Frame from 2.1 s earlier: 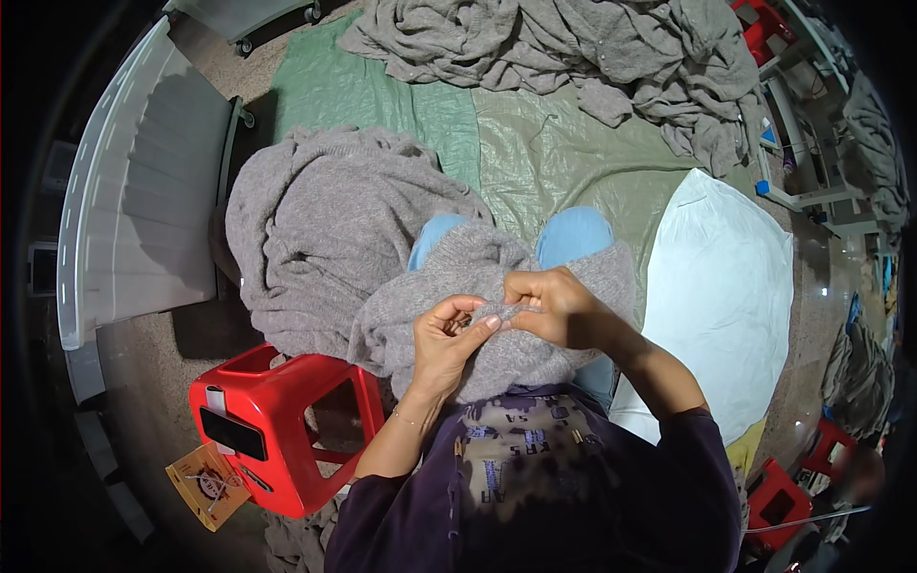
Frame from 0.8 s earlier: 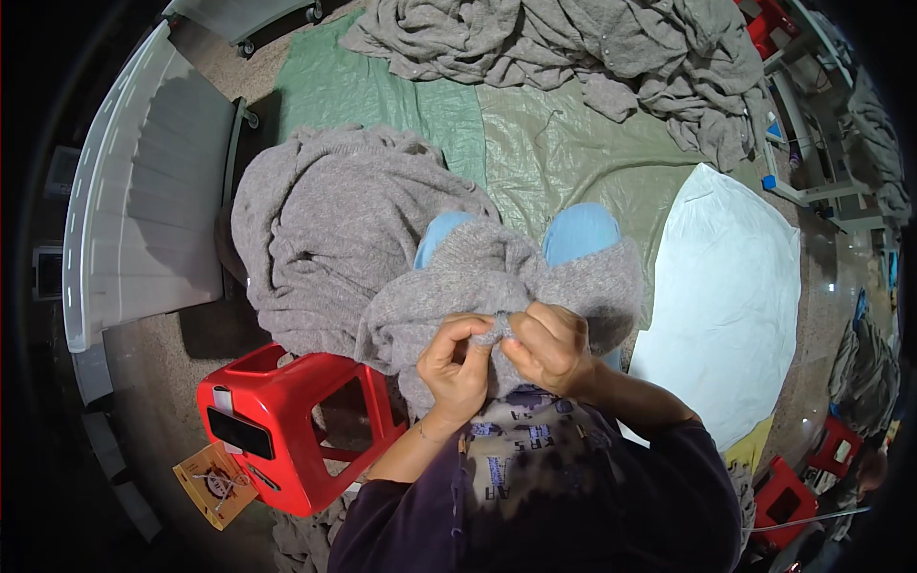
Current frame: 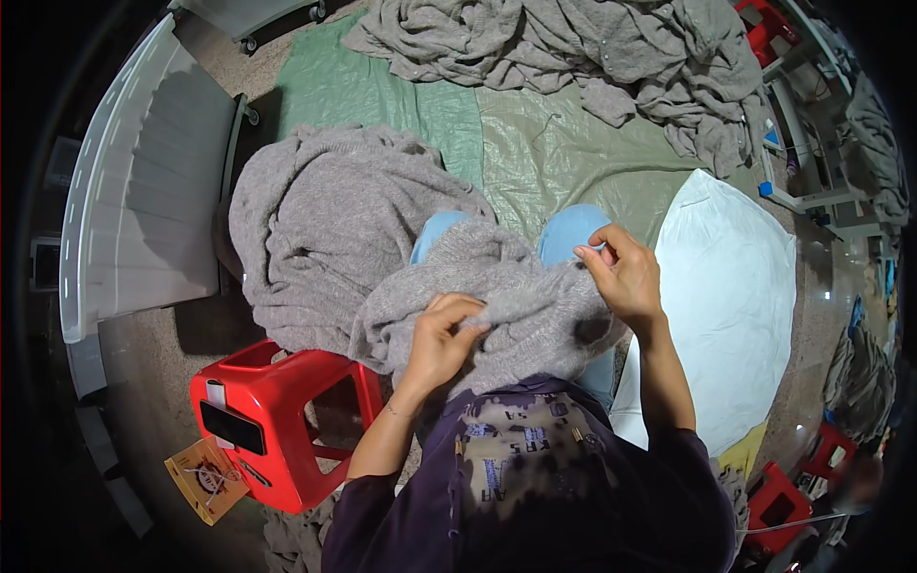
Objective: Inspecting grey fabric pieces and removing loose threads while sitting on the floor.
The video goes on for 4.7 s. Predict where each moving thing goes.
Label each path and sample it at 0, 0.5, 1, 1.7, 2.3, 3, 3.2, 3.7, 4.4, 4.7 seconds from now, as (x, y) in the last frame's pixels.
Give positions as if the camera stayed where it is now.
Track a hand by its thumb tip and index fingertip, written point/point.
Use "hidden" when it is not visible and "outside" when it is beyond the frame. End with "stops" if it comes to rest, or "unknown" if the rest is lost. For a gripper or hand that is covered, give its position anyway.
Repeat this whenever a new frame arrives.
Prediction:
grey knit cardigan: (494, 304) (513, 303) (508, 305) (507, 302) (529, 304) (503, 300) (499, 298) (502, 288) (497, 296) (498, 297)
left hand: (485, 329)/(480, 307) (533, 306)/(536, 295) (522, 304)/(520, 289) (487, 299)/(487, 288) (466, 287)/(473, 284) (504, 310)/(501, 298) (508, 319)/(505, 307) (508, 316)/(505, 301) (498, 315)/(496, 302) (497, 306)/(493, 295)
right hand: (591, 250)/(604, 248) (568, 287)/(562, 267) (530, 277)/(535, 279) (548, 317)/(553, 290) (623, 297)/(617, 272) (536, 330)/(520, 304) (540, 324)/(525, 299) (530, 314)/(532, 294) (513, 293)/(516, 287) (506, 299)/(512, 298)

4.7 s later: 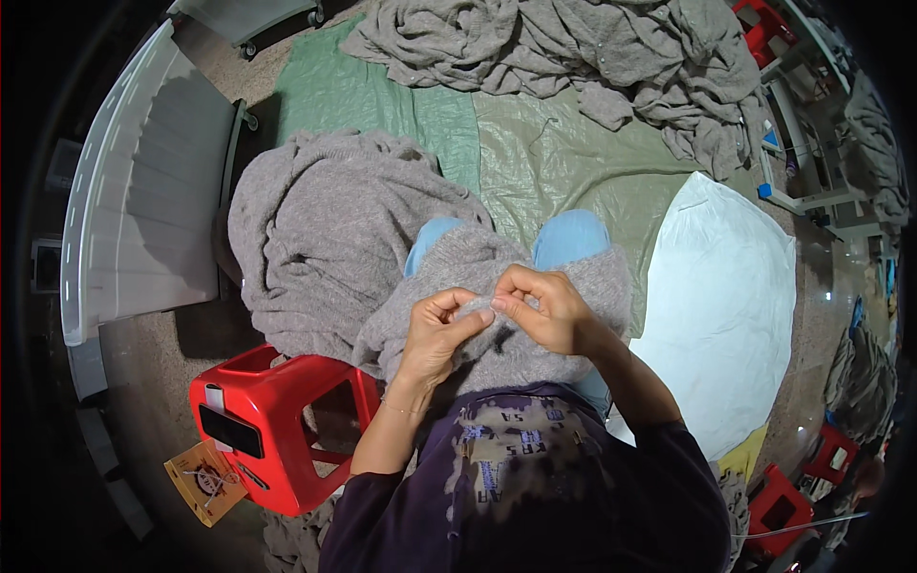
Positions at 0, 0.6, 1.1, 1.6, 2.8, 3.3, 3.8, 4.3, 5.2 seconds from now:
grey knit cardigan: (490, 304) (493, 306) (492, 303) (491, 300) (499, 313) (489, 296) (489, 299) (489, 298) (550, 365)
left hand: (490, 313)/(486, 302) (489, 316)/(485, 303) (485, 308)/(479, 297) (478, 304)/(472, 294) (459, 291)/(463, 292) (478, 304)/(477, 305) (484, 329)/(479, 317) (481, 327)/(480, 312) (468, 337)/(479, 333)
right hand: (498, 305)/(504, 304) (496, 307)/(505, 303) (496, 295)/(500, 295) (491, 306)/(493, 301) (601, 302)/(597, 292) (511, 333)/(498, 318) (517, 329)/(503, 317) (505, 332)/(505, 323) (681, 352)/(680, 328)

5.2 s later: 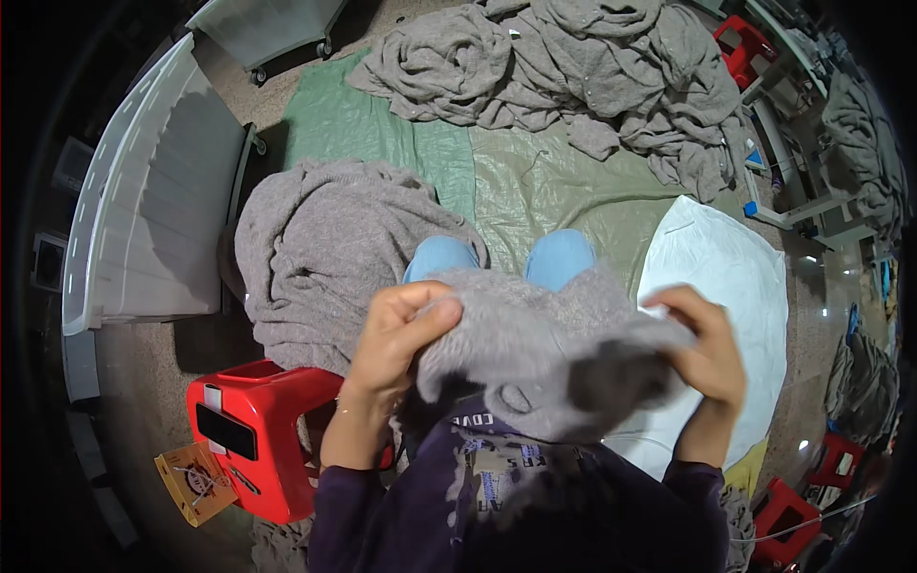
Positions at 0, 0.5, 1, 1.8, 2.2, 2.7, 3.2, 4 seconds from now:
grey knit cardigan: (537, 351) (492, 344) (489, 339) (492, 334) (507, 333) (493, 329) (491, 330) (491, 342)
left hand: (461, 318)/(471, 317) (471, 313)/(471, 308) (476, 300)/(467, 292) (436, 294)/(436, 282) (419, 290)/(429, 291) (478, 307)/(480, 302) (479, 307)/(481, 301) (482, 322)/(477, 309)
right hand: (664, 342)/(661, 319) (485, 304)/(484, 296) (487, 292)/(490, 290) (536, 312)/(534, 289) (588, 307)/(575, 277) (521, 329)/(507, 311) (517, 324)/(502, 303) (513, 323)/(499, 302)

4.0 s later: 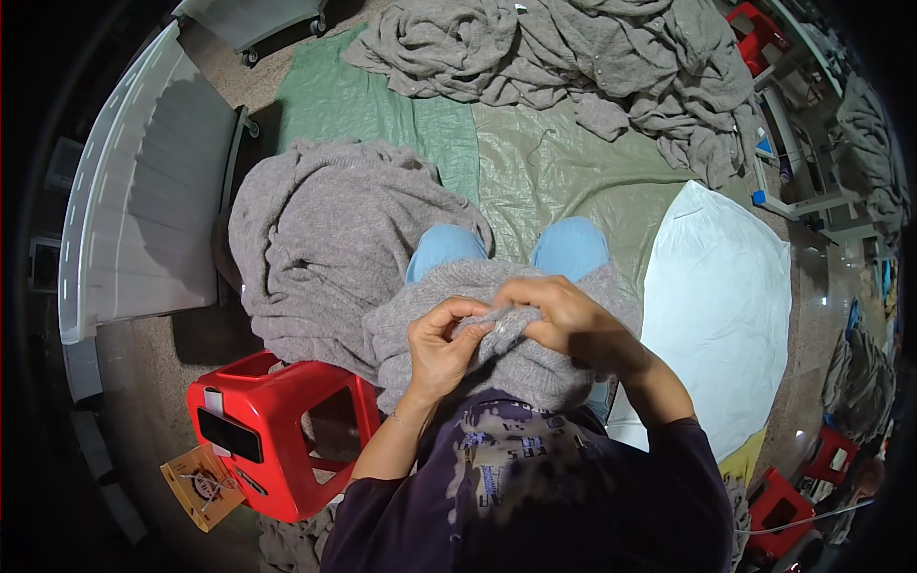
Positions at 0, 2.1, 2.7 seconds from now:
grey knit cardigan: (499, 341) hidden (488, 18)
left hand: (491, 324)/(485, 310) (381, 324)/(372, 310) (401, 320)/(395, 334)

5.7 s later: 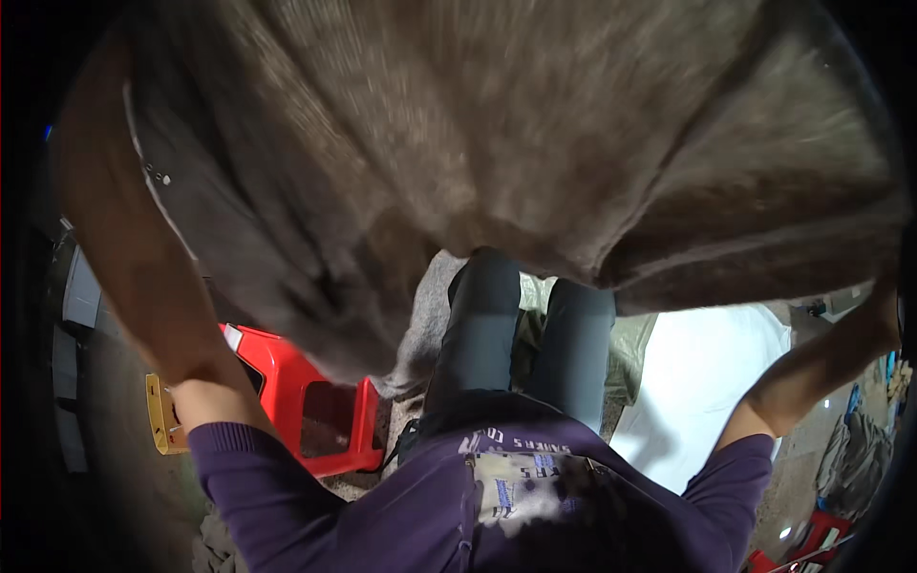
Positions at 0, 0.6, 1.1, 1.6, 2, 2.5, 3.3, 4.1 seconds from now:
grey knit cardigan: (502, 150) (614, 331) (535, 366) (526, 362) stops
left hand: (114, 74)/(124, 67) (445, 300)/(446, 282) (463, 309)/(465, 304) (487, 329)/(490, 320) (479, 328)/(479, 320) (486, 304)/(490, 304) (489, 331)/(490, 321) (486, 327)/(485, 319)

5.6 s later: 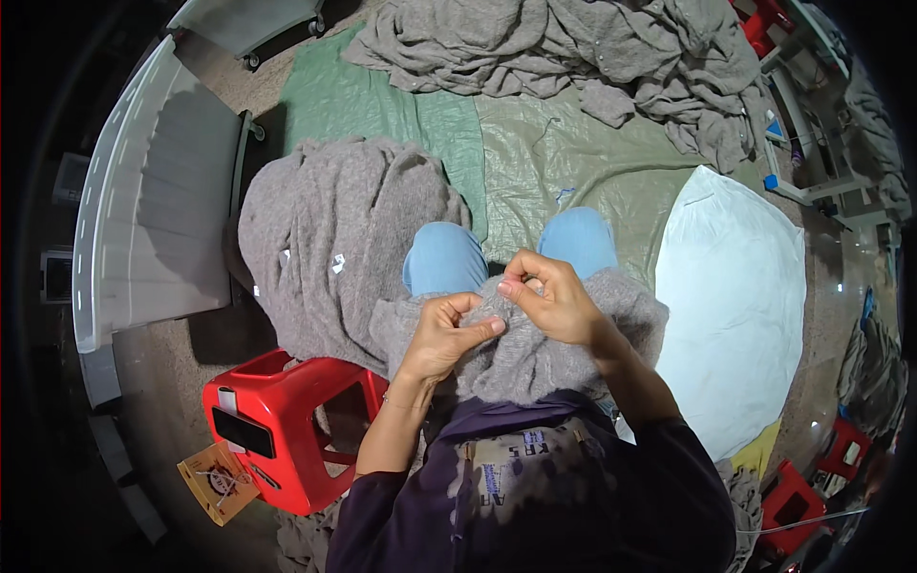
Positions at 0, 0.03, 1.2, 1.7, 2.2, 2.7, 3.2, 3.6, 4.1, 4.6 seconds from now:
left hand: (501, 327)/(499, 316) (499, 324)/(497, 312) (470, 293)/(469, 285) (447, 286)/(453, 289) (482, 308)/(483, 300) (477, 305)/(479, 299) (480, 321)/(475, 311) (477, 316)/(467, 292) (451, 310)/(446, 307) (487, 308)/(486, 306)
right hand: (501, 286)/(509, 288) (502, 286)/(509, 288) (489, 321)/(492, 305) (602, 284)/(593, 265) (514, 327)/(504, 313) (504, 326)/(490, 313) (511, 330)/(507, 318) (511, 326)/(500, 309) (530, 309)/(526, 298) (501, 299)/(500, 279)

